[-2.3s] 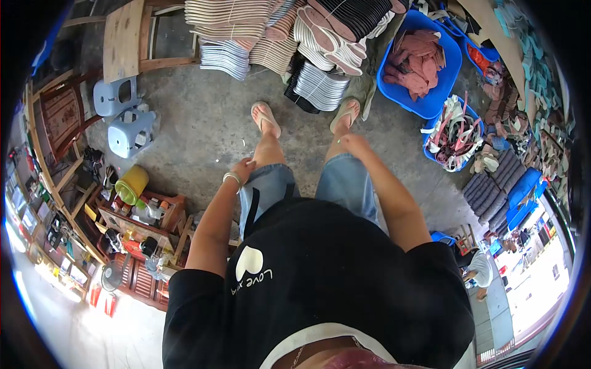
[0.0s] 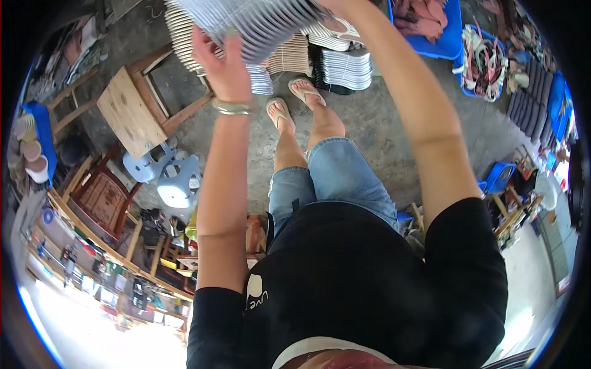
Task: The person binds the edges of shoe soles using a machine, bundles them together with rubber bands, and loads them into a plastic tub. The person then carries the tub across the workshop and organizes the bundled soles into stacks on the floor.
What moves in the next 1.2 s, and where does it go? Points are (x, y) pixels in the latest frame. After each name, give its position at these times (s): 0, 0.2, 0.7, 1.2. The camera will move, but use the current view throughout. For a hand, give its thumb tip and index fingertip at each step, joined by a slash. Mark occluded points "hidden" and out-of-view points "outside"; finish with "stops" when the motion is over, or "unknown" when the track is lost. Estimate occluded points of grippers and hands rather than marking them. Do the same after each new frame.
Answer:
bundle of grey-and-white shoe soles: (257, 20) (354, 62) (350, 75) (356, 66)
left hand: (228, 35)/(196, 29) (334, 83)/(329, 53) (333, 129)/(337, 107) (263, 192)/(261, 179)
right hand: outside (362, 71)/(357, 64) (357, 92)/(350, 91) (326, 161)/(330, 160)

